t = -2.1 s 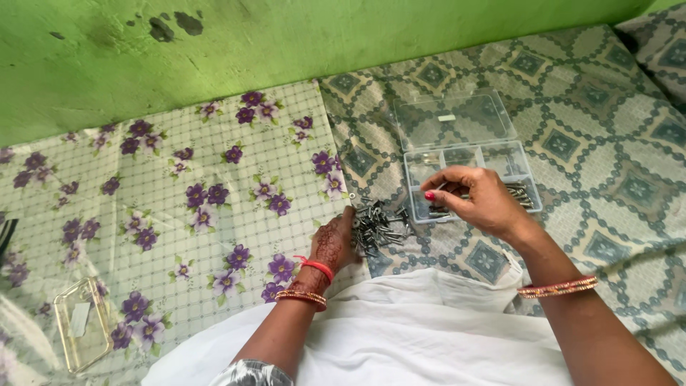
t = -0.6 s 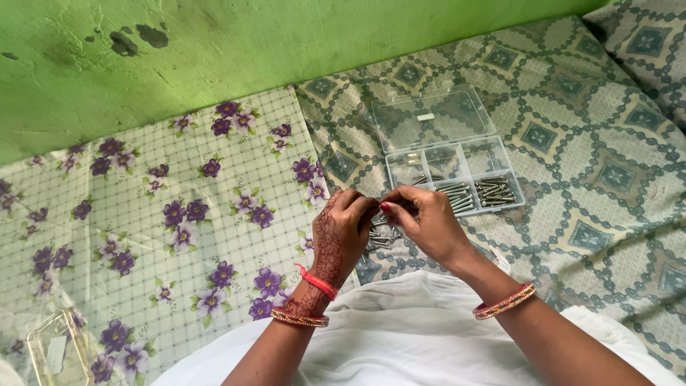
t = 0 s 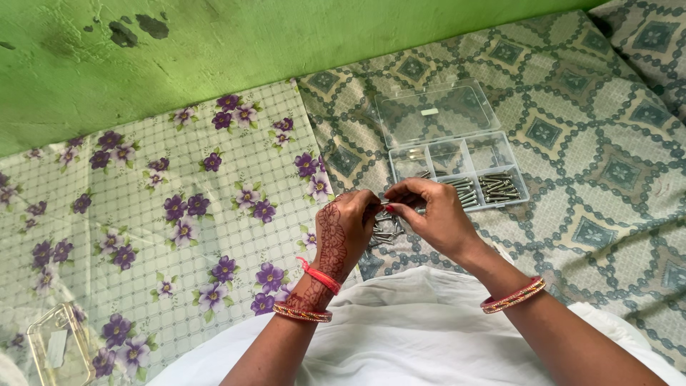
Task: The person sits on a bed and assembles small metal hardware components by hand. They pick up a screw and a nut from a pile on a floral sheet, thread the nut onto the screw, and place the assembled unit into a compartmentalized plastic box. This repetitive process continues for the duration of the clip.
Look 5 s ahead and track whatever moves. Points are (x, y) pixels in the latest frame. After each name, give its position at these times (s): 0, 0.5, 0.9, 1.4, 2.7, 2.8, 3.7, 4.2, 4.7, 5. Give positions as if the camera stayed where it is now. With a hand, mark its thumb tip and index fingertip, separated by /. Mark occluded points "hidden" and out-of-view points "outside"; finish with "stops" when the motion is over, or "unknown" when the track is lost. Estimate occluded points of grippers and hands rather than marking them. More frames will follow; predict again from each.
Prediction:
small silver screw: (383, 206) (384, 207) (384, 204) (382, 207) (377, 202) (376, 201) (368, 204) (369, 206) stops
right hand: (391, 206)/(387, 195) (391, 209)/(385, 200) (393, 205)/(387, 198) (391, 209)/(386, 202) (413, 194)/(395, 181) (434, 173)/(420, 161) (400, 180)/(397, 174) (408, 171)/(405, 165) (419, 170)/(421, 174) (421, 165)/(422, 172)

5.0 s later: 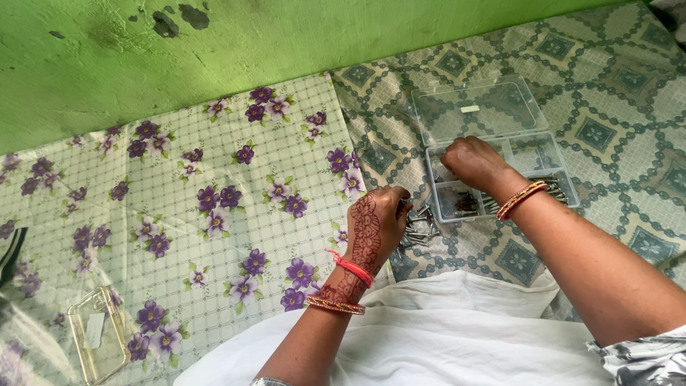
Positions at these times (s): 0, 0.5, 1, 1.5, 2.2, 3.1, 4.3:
right hand: (457, 159)/(457, 167) (454, 169)/(455, 166) (445, 169)/(440, 166) (442, 178)/(438, 172) (460, 173)/(460, 171) (460, 169)/(458, 169) (446, 174)/(443, 169)

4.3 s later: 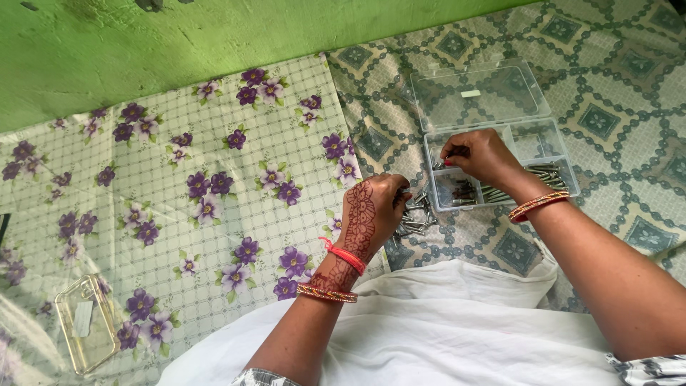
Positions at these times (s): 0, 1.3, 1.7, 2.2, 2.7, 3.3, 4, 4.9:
right hand: (447, 162)/(444, 157) (458, 155)/(453, 152) (451, 161)/(456, 158) (454, 160)/(450, 158) (448, 157)/(445, 157) (463, 148)/(456, 145) (456, 149)/(453, 144) (462, 155)/(452, 145)

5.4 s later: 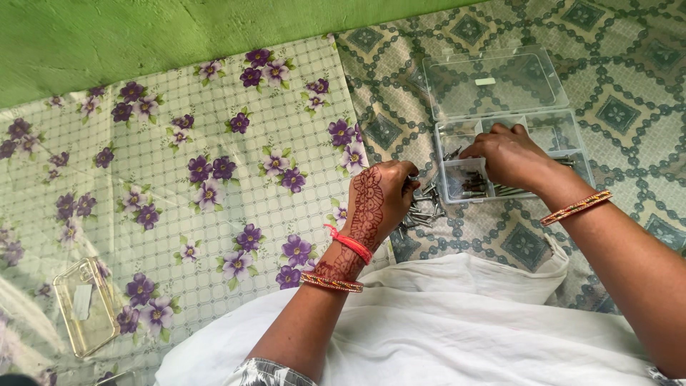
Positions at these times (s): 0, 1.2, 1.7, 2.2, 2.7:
right hand: (496, 166)/(464, 161) (471, 150)/(468, 145) (468, 155)/(466, 152) (471, 155)/(468, 148) (477, 154)/(471, 141)

